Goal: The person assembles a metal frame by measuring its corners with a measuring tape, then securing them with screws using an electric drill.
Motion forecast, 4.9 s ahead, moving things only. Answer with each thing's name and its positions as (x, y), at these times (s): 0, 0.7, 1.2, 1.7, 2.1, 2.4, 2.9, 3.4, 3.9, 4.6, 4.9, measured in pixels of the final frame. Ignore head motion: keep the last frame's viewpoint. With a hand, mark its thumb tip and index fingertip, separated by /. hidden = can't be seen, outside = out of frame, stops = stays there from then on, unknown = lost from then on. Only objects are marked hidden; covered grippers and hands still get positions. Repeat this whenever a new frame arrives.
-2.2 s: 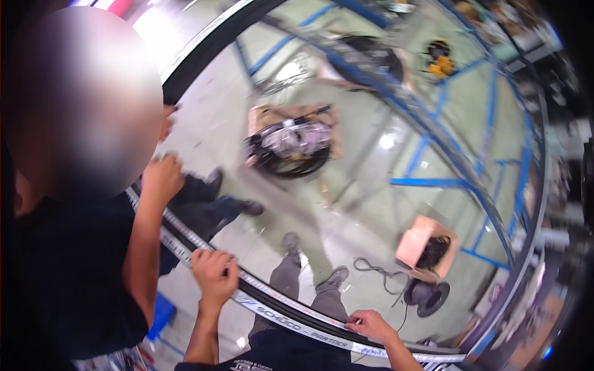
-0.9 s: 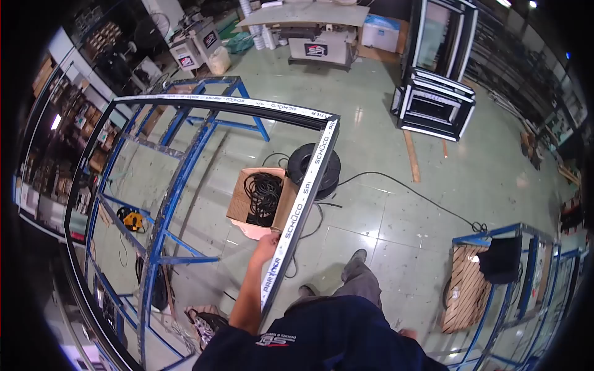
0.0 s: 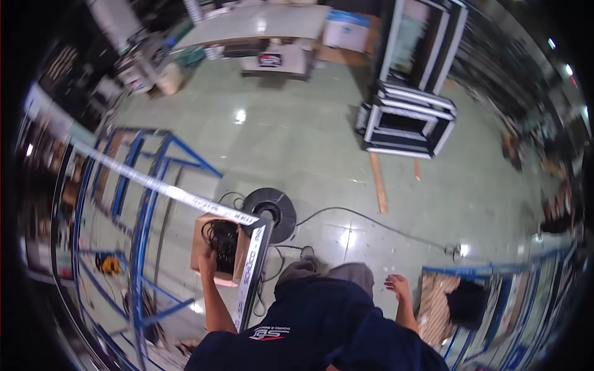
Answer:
left hand: (216, 252)/(212, 253) (317, 155)/(313, 160) (403, 174)/(401, 172) (458, 144)/(457, 143) (503, 170)/(502, 170) (494, 170)/(492, 170) (509, 177)/(508, 176) (533, 185)/(532, 185) (536, 194)/(535, 193) (559, 196)/(558, 197) (584, 191)/(583, 194)
right hand: (390, 278)/(388, 278) (427, 237)/(423, 238) (439, 260)/(435, 260) (450, 221)/(448, 223) (473, 230)/(470, 230) (476, 238)/(476, 240) (519, 224)/(518, 226) (522, 226)/(522, 226) (542, 243)/(540, 243) (546, 226)/(545, 226) (549, 232)/(548, 232)

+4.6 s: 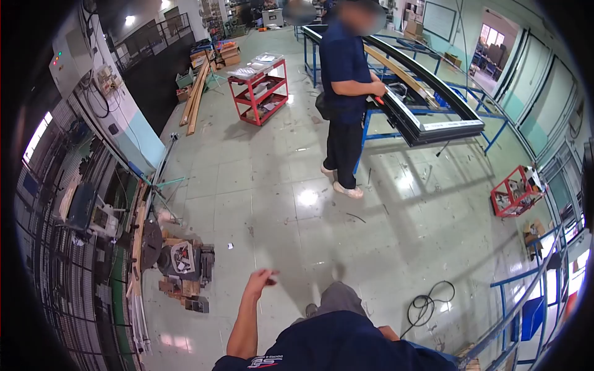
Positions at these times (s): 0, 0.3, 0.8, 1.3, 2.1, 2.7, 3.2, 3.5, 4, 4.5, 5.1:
long black metal door frame with white tape: (408, 93) (408, 93) (408, 93) (408, 93) (408, 93) (408, 93) (341, 49) stops
left hand: (270, 274)/(275, 277) (220, 149)/(249, 154) (218, 63)/(233, 65) (250, 46)/(252, 47) (248, 112)/(247, 114) (297, 58)/(298, 60) (326, 47)/(332, 41) (330, 46)/(337, 44) (330, 43)/(332, 43) stops
right hand: (372, 329)/(372, 330) (369, 268)/(368, 271) (325, 162)/(326, 165) (310, 159)/(310, 163) (300, 91)/(300, 94) (341, 54)/(345, 56) (354, 55)/(355, 60) stops

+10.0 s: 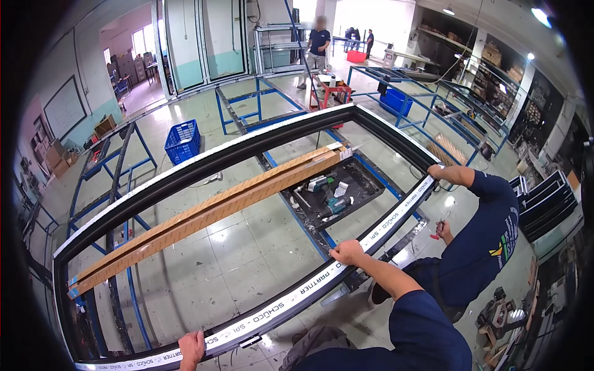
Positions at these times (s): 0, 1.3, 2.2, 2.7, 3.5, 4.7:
long black metal door frame with white tape: (290, 301) (289, 301) (280, 308) (287, 303) (321, 287) (327, 278)
right hand: (331, 252)/(337, 255) (331, 252)/(337, 254) (331, 251)/(338, 253) (365, 236)/(368, 231) (382, 260)/(372, 272) (385, 253)/(371, 266)

